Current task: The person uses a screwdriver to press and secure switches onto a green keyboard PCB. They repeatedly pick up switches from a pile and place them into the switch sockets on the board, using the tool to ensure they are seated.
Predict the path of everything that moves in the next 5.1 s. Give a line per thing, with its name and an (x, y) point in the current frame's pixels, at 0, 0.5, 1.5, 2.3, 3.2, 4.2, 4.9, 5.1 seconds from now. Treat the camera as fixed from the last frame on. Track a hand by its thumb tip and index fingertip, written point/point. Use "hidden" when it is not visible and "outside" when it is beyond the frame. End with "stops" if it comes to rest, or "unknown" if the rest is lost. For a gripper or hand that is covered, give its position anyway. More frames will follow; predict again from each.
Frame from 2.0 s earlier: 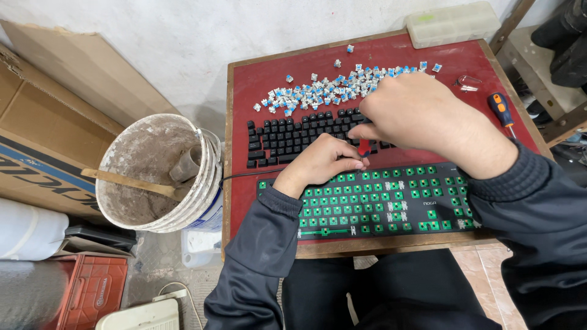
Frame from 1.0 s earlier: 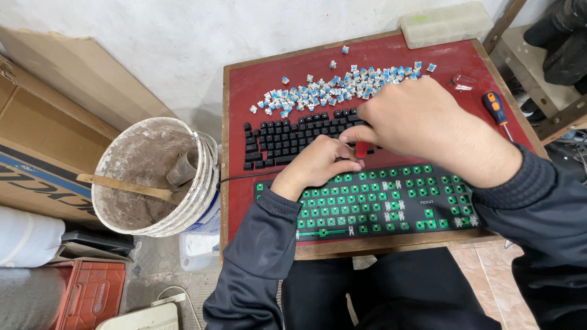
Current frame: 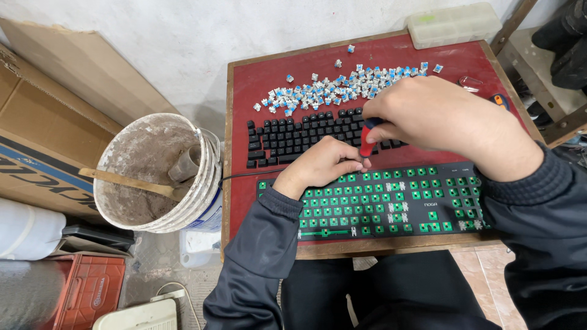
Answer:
red and blue screwdriver: (367, 146) (363, 145) outside (513, 79) (496, 86) (432, 95) (332, 167) (331, 167)
left hand: (364, 167)/(367, 169) (365, 168)/(364, 170) (362, 175)/(360, 177) (362, 170)/(363, 175) (350, 140)/(351, 142) (335, 132)/(335, 135) (308, 150)/(311, 148) (310, 157)/(313, 157)
right hand: (367, 142)/(381, 128) (373, 142)/(353, 128) outside (463, 82)/(462, 86) (456, 89)/(458, 86) (410, 103)/(406, 101) (326, 177)/(325, 178) (326, 177)/(326, 177)

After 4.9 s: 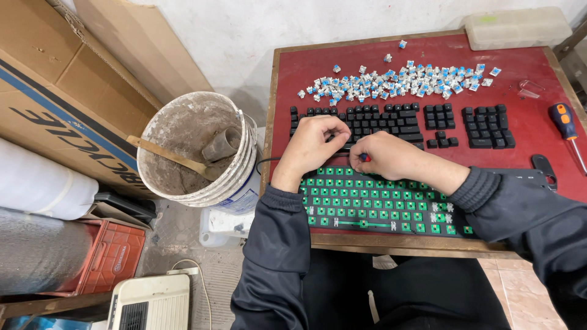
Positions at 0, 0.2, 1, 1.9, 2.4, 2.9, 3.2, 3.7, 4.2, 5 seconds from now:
red and blue screwdriver: (366, 159) (365, 158) (398, 128) (373, 142) (369, 140) (371, 143) (363, 146) (364, 134) stops
left hand: (346, 137)/(349, 136) (347, 144)/(349, 145) (350, 165)/(352, 166) (357, 166)/(359, 163) (357, 168)/(359, 164) (355, 168)/(358, 164) (355, 168)/(358, 161) (354, 151)/(351, 153) (365, 157)/(352, 154) (366, 153)/(367, 128)
right hand: (358, 168)/(357, 169) (358, 168)/(358, 168) (385, 112)/(379, 107) (369, 136)/(367, 127) (367, 135)/(359, 125) (375, 139)/(350, 125) (368, 139)/(342, 132) (348, 148)/(357, 126) (371, 113)/(348, 112) (367, 121)/(355, 113)

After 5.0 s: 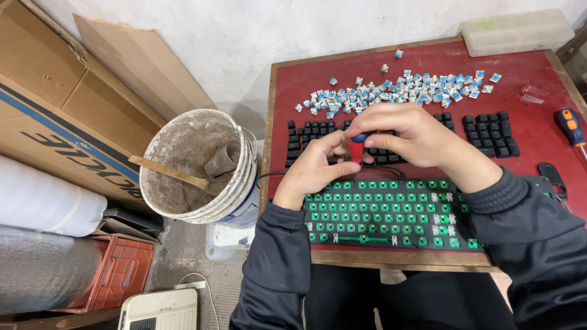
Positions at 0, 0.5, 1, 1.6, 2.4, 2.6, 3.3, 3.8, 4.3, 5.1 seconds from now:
left hand: (364, 170)/(364, 144) (362, 162)/(371, 149) (363, 163)/(357, 143) (363, 166)/(362, 141) (362, 173)/(358, 148) (360, 165)/(358, 149) (360, 175)/(360, 151) (362, 170)/(369, 160) (360, 161)/(365, 140) (355, 159)/(367, 146)
right hand: (362, 140)/(349, 132) (368, 132)/(347, 120) (350, 149)/(368, 126) (346, 152)/(342, 131) (347, 153)/(352, 127) (351, 146)/(358, 124) (354, 142)/(376, 129) (368, 154)/(362, 149) (338, 145)/(350, 138) (349, 152)/(353, 141)

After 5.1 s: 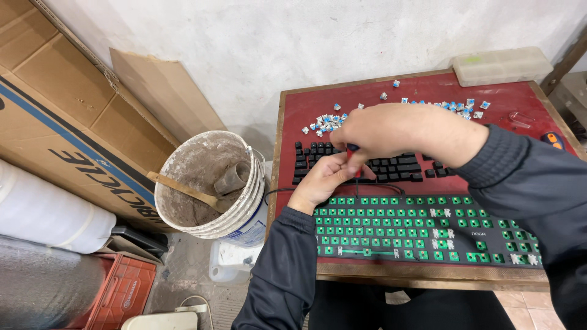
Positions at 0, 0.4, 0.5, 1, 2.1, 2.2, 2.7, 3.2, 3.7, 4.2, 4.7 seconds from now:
red and blue screwdriver: (355, 163) (357, 167) (358, 167) (365, 170) (363, 173) (363, 172) (365, 171) (367, 171) (433, 108) (552, 75) (562, 113)
left hand: (360, 171)/(370, 159) (361, 180)/(363, 164) (364, 186)/(364, 167) (362, 170)/(375, 168) (368, 193)/(367, 169) (372, 187)/(372, 171) (363, 178)/(377, 171) (368, 184)/(365, 176) (365, 200)/(370, 191) (366, 200)/(374, 196) (373, 191)/(376, 190)
right hand: (353, 164)/(358, 155) (354, 169)/(372, 151) (347, 167)/(373, 149) (363, 162)/(361, 158) (349, 170)/(377, 154) (347, 163)/(379, 151) (362, 162)/(370, 153) (351, 161)/(370, 151) (440, 113)/(434, 95) (539, 84)/(539, 71) (519, 119)/(511, 116)

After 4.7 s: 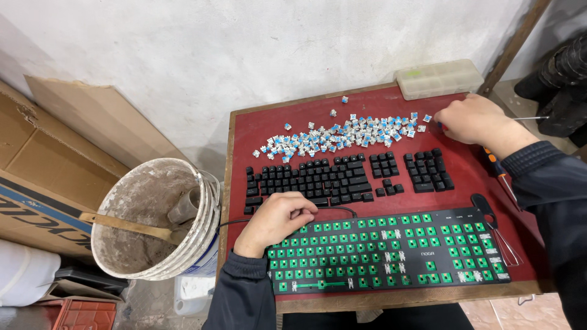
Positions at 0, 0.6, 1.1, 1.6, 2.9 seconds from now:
red and blue screwdriver: (482, 122) (471, 123) (453, 125) (283, 207) (268, 213)
left hand: (312, 215)/(315, 214) (308, 201)/(312, 199) (291, 184)/(294, 182) (258, 208)/(259, 203) (250, 221)/(254, 216)
right hand: (447, 129)/(441, 126) (440, 132)/(443, 134) (424, 142)/(423, 129) (279, 218)/(286, 212) (267, 221)/(269, 218)

